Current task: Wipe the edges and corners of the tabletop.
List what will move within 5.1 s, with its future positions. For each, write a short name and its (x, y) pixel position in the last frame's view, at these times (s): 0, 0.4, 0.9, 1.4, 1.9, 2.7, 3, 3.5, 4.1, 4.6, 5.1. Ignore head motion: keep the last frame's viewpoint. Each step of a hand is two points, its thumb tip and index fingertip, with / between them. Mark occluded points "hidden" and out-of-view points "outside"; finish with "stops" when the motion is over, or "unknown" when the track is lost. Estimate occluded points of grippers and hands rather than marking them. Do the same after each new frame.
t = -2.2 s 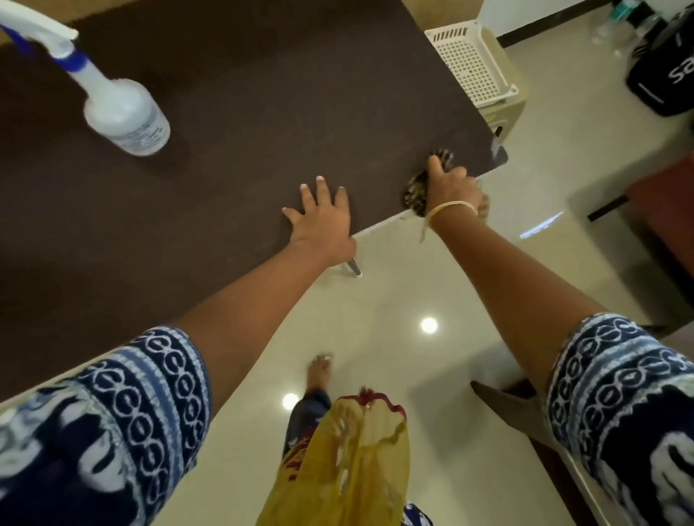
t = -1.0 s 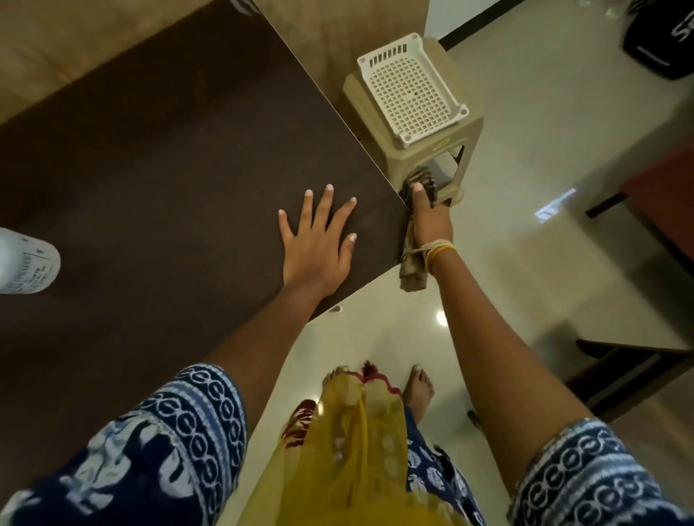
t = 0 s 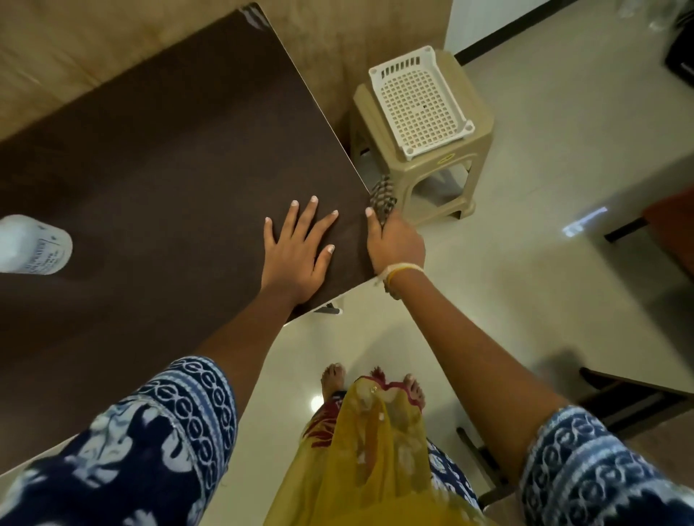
brown checked cloth: (383, 204) (354, 160) (364, 188) (315, 110) (334, 144) (237, 34) outside (279, 56) (246, 16) (192, 31) (266, 11)
left hand: (327, 245)/(329, 211) (329, 193)/(319, 165) (318, 115)/(304, 96) (302, 111)/(293, 93) (300, 109)/(289, 90) (247, 50)/(237, 51) (248, 46)/(232, 34) (246, 45)/(233, 35) (242, 51)/(232, 34) stops
right hand: (372, 208)/(381, 223) (343, 163)/(353, 170) (357, 154)/(349, 173) (300, 68)/(299, 95) (315, 100)/(306, 125) (253, 32)/(246, 30) (236, 3)/(242, 12) (289, 71)/(277, 53) (238, 12)/(245, 26) (199, 22)/(195, 29) (260, 17)/(266, 27)

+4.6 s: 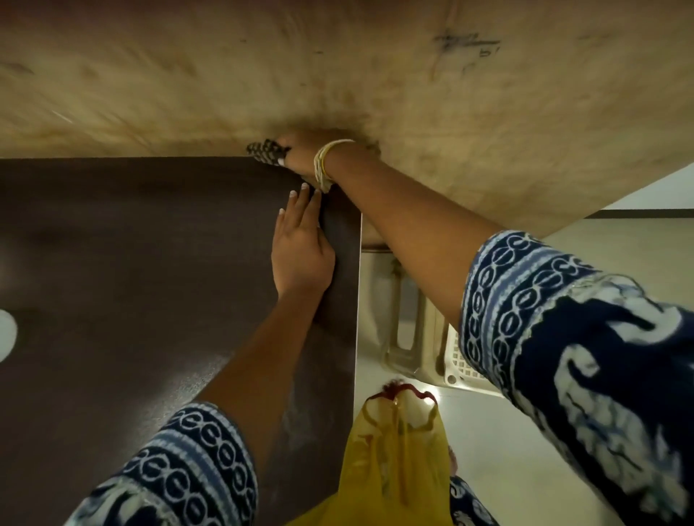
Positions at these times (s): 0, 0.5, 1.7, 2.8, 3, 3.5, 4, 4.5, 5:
brown checked cloth: (271, 154) (369, 175) (360, 305) (314, 500) (157, 480) (279, 415) (288, 298) (120, 326) (270, 261)
left hand: (310, 226)/(312, 189) (313, 227)/(314, 191) (272, 438)/(269, 393) (147, 521)/(148, 477) (128, 522)/(127, 473) (130, 521)/(118, 474) (151, 476)/(139, 427) (170, 469)/(159, 419) (169, 470)/(157, 421)
right hand: (281, 154)/(279, 146) (356, 186)/(363, 183) (348, 320)/(364, 295) (268, 487)/(304, 458) (131, 510)/(148, 468) (238, 420)/(261, 380) (269, 318)/(281, 276) (138, 339)/(108, 307) (247, 274)/(267, 236)

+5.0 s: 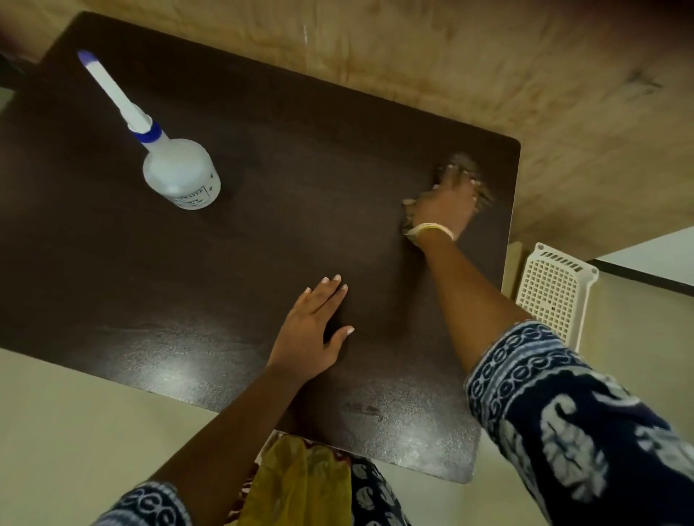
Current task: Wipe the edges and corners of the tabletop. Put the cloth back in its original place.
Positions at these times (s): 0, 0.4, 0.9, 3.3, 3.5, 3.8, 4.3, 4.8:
brown checked cloth: (453, 190) (456, 253) (218, 281) (223, 370) (270, 376) (385, 386) (507, 381) (551, 351)
left hand: (348, 325)/(341, 286) (296, 354)/(299, 313) (150, 431)/(159, 384) (104, 384)/(140, 387) (198, 385)/(229, 398) (355, 418)/(382, 431) (570, 416)/(541, 391) (596, 355)/(574, 323)
right hand: (432, 195)/(455, 171) (440, 271)/(447, 245) (186, 330)/(178, 298) unknown

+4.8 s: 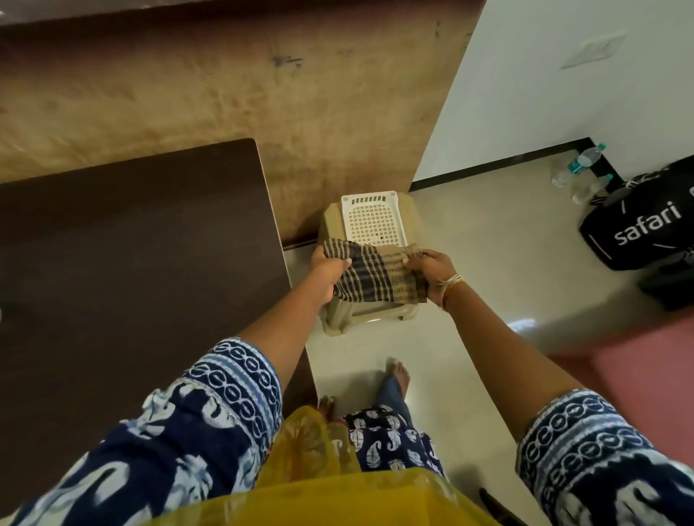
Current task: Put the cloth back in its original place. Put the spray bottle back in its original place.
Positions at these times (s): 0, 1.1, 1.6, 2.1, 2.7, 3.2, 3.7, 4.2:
brown checked cloth: (375, 272) (372, 266) (374, 260) (371, 258) (378, 257) stops
left hand: (351, 264)/(337, 249) (357, 257)/(353, 244) (361, 250)/(353, 242) (333, 262)/(325, 248) (162, 339)/(159, 326) (70, 362)/(67, 350) outside outside
right hand: (403, 266)/(401, 259) (400, 246)/(401, 239) (409, 244)/(412, 237) (388, 243)/(381, 240) (239, 286)/(229, 296) (102, 295)/(93, 308) outside outside

